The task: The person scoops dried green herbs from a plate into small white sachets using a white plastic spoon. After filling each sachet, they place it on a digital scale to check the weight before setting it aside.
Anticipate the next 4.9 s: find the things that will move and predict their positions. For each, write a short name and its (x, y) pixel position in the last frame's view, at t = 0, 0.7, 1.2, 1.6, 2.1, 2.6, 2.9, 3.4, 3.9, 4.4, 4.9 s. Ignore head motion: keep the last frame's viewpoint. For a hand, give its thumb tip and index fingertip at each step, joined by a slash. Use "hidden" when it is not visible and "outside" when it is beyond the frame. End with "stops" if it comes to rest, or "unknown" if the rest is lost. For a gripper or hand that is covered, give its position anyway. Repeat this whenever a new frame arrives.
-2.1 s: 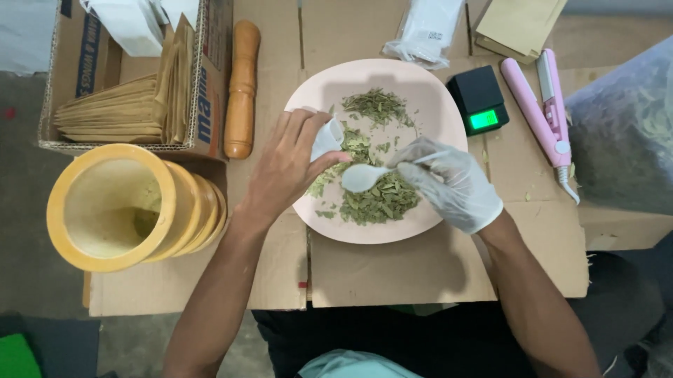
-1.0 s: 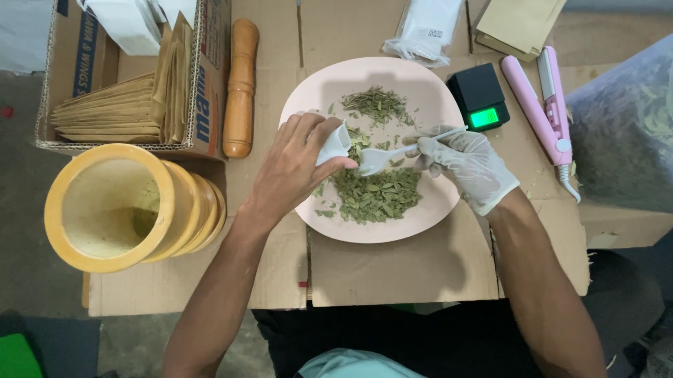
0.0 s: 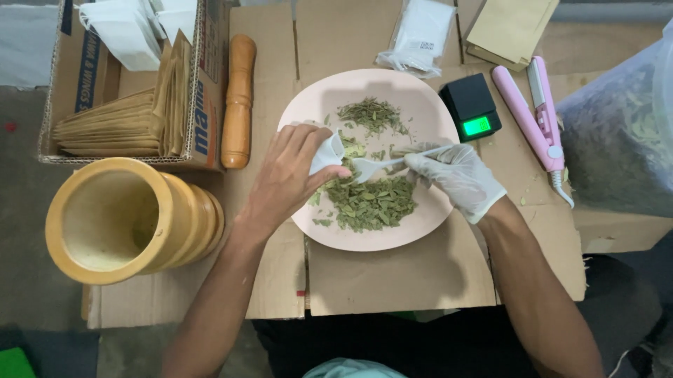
white plastic spoon: (396, 162) (421, 141) (401, 162) (397, 165) (398, 164) (382, 170) (400, 154) (448, 138) (434, 160) (412, 153) (421, 144)
small white sachet: (327, 153) (334, 157) (353, 169) (350, 169) (347, 165) (350, 168) (346, 164) (342, 159) (335, 158) (339, 160) (335, 155)
left hand: (351, 171)/(334, 133) (354, 177)/(339, 139) (369, 194)/(354, 152) (369, 193)/(356, 145) (366, 182)/(355, 140) (369, 184)/(355, 142) (365, 184)/(358, 130) (360, 177)/(350, 132) (358, 182)/(343, 133) (361, 184)/(346, 137) (356, 179)/(341, 131)
right hand: (396, 151)/(395, 154) (443, 132)/(432, 124) (402, 161)/(397, 158) (397, 166)/(388, 161) (404, 164)/(393, 154) (388, 167)/(381, 156) (407, 147)/(397, 142) (454, 127)/(445, 133) (436, 142)/(429, 147) (421, 139)/(410, 142) (435, 127)/(424, 129)

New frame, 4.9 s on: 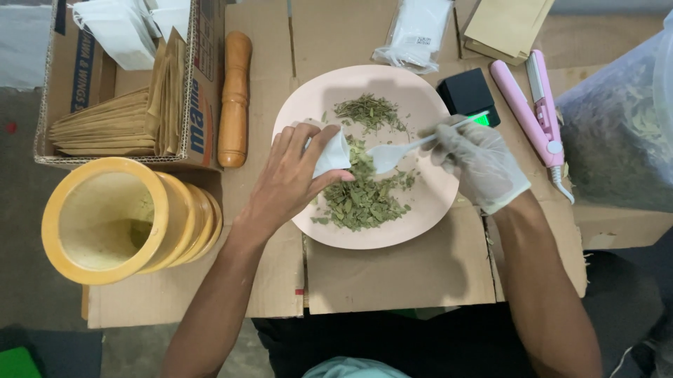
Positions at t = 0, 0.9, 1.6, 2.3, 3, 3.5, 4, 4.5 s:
white plastic spoon: (421, 142) (391, 162) (394, 159) (379, 167) (404, 156) (398, 162) (432, 130) (408, 149)
small white sachet: (333, 153) (349, 164) (343, 156) (318, 143) (323, 147) (326, 149) (339, 158) (343, 164)
left hand: (355, 177)/(340, 129) (363, 185)/(355, 140) (358, 176)/(346, 134) (339, 160)/(321, 119) (344, 164)/(327, 123) (345, 167)/(329, 124) (357, 178)/(348, 135) (360, 184)/(354, 141)
right hand: (434, 124)/(424, 126) (410, 168)/(400, 153) (408, 168)/(398, 160) (398, 175)/(382, 167) (409, 147)/(408, 142) (407, 153)/(404, 150) (454, 116)/(447, 115) (415, 142)/(409, 140)

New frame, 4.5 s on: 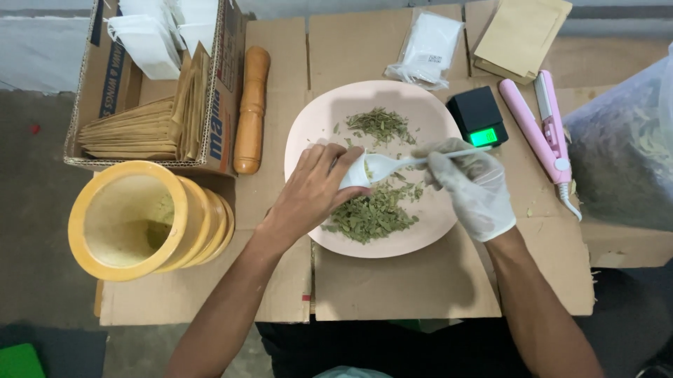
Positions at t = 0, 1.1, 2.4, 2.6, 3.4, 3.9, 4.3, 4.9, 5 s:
white plastic spoon: (419, 161) (429, 168) (448, 148) (386, 177) (401, 159) (415, 160) (412, 169) (403, 177) (404, 174)
small white sachet: (354, 173) (360, 183) (345, 160) (331, 148) (335, 155) (339, 167) (338, 169) (328, 159) (327, 160)
left hand: (371, 193)/(366, 151) (376, 209)/(373, 158) (356, 176)/(350, 142) (343, 163)/(333, 132) (351, 168)/(339, 134) (359, 180)/(349, 143) (360, 183)/(351, 147) (350, 173)/(335, 141) (349, 172)/(336, 142)
right hand: (425, 154)/(419, 152) (446, 158)/(431, 164) (462, 144)/(448, 138) (405, 171)/(400, 165) (411, 155)/(401, 150) (423, 150)/(416, 144) (422, 152)/(416, 151) (410, 166)/(414, 185) (409, 159)/(413, 188)

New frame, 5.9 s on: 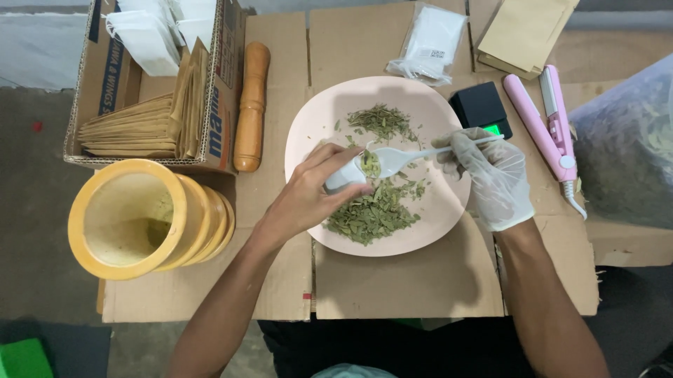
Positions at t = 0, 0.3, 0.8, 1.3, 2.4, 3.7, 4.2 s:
white plastic spoon: (429, 152) (422, 161) (421, 155) (406, 169) (440, 159) hidden hidden
small white sachet: (348, 173) (351, 177) (350, 170) (358, 176) (352, 163) (366, 167) (379, 172)
left hand: (368, 193)/(366, 153) (369, 204)/(368, 150) (370, 190)/(358, 136) (373, 193)/(373, 146) (369, 179)/(356, 139) (354, 161)/(358, 150) (364, 171)/(363, 162)
right hand: (453, 134)/(444, 137) (443, 142)/(432, 146) (445, 140)/(437, 141) (419, 169)/(413, 169) (464, 149)/(453, 152) (380, 160)/(380, 152) (378, 164)/(382, 155)

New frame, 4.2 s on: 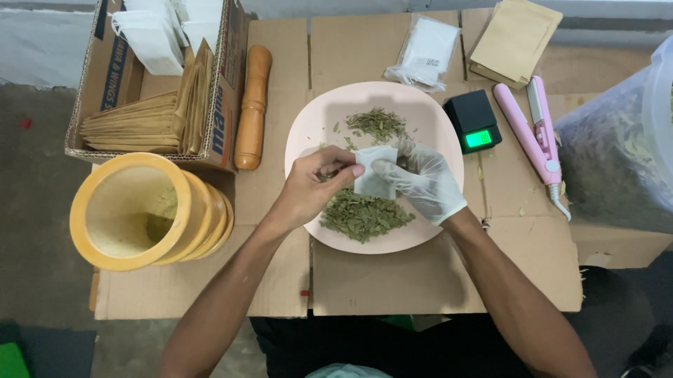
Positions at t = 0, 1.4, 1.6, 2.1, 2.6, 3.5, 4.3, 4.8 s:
small white sachet: (375, 172) (375, 163) (370, 160) (381, 163) (380, 162) (385, 171) (379, 169) (382, 162)
right hand: (375, 165)/(379, 157) (343, 183)/(354, 168) (360, 178)/(363, 164) (367, 182)/(369, 161) (366, 171)/(372, 156) (364, 174)/(372, 160) stops

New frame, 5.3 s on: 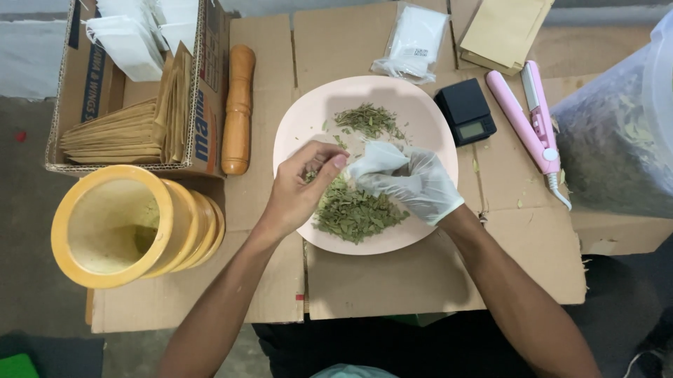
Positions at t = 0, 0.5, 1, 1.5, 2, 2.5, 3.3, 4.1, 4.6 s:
small white sachet: (376, 162) (382, 166) (370, 160) (360, 161) (361, 158) (358, 156) (375, 158) (383, 163) (374, 170)
left hand: (344, 158)/(347, 152) (345, 159)/(350, 153) (352, 173)/(351, 160) (348, 167)/(347, 162) (347, 166)/(349, 164) (340, 161)/(344, 155) (360, 175)/(358, 164) (358, 181)/(357, 162) (352, 174)/(353, 164)
right hand: (345, 177)/(355, 168) (367, 171)/(365, 169) (367, 169)/(370, 157) (489, 113)/(496, 104) (495, 118)/(491, 112) (436, 128)/(438, 119) (370, 181)/(361, 172) (351, 183)/(358, 164) (368, 170)/(372, 148)

